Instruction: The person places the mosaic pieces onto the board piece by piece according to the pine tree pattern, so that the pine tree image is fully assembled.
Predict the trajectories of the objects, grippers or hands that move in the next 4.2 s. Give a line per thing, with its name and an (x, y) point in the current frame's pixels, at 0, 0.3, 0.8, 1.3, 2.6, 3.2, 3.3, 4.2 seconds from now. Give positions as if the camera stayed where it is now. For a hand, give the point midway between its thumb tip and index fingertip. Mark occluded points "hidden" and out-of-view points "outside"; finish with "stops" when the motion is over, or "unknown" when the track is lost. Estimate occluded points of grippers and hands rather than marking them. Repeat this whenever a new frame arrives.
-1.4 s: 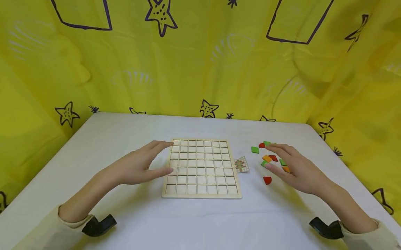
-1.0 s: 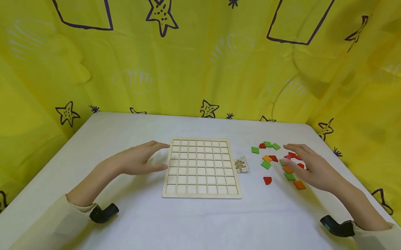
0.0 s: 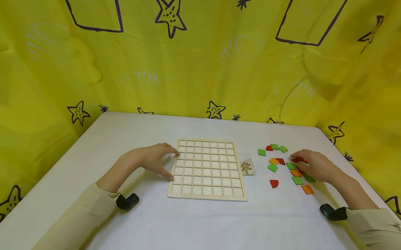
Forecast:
red triangle mosaic piece: (294, 160) (294, 160) (294, 161) (294, 162) (247, 146) (226, 146) (224, 146) (207, 143)
right hand: (297, 163) (296, 163) (297, 163) (297, 165) (251, 150) (229, 150) (226, 149) (210, 146)

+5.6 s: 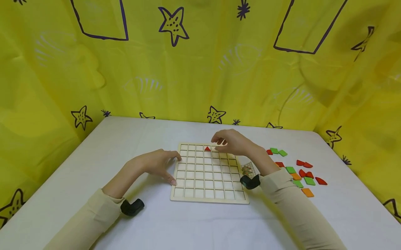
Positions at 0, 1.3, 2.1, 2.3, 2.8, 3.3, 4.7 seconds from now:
green square mosaic piece: (272, 171) (272, 171) (272, 171) (272, 171) (272, 171) (271, 170) (248, 157)
right hand: (217, 147) (247, 161) (271, 169) (275, 171) (277, 177) (275, 175) (255, 160)

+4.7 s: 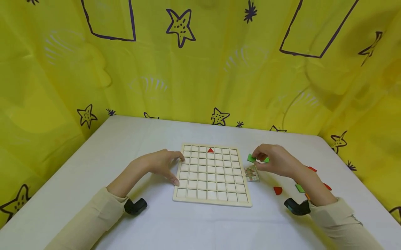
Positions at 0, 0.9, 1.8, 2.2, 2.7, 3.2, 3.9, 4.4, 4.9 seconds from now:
green square mosaic piece: (252, 159) (228, 153) (213, 155) stops
right hand: (258, 163) (234, 157) (219, 158) (216, 158) (216, 158) (216, 160) (218, 159) (240, 157) (262, 159)

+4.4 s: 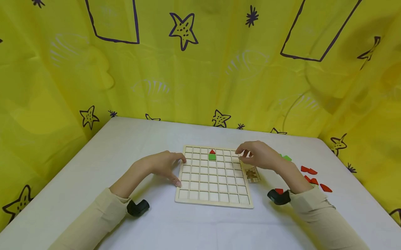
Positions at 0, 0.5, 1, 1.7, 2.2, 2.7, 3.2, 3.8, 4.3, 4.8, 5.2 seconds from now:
red quarter-circle mosaic piece: (274, 157) (274, 157) (274, 157) (274, 157) (274, 157) (274, 157) (268, 154) (250, 151) (233, 150) (219, 154) (211, 156)
right hand: (242, 158) (263, 160) (279, 171) (278, 162) (275, 159) (277, 160) (271, 159) (255, 155) (237, 155) (222, 159) (214, 158)

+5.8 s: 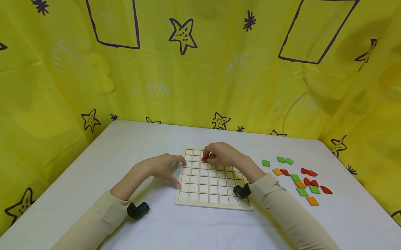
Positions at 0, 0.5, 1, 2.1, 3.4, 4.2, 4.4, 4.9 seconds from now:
right hand: (208, 160) (207, 162) (209, 163) (249, 174) (280, 197) (277, 194) stops

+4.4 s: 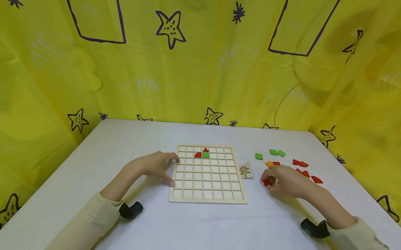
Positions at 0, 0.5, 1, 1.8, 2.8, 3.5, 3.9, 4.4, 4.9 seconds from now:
red quarter-circle mosaic piece: (267, 183) (267, 182) (263, 171) (206, 161) stops
right hand: (268, 187) (269, 186) (264, 175) (246, 164) (214, 165) (211, 165) stops

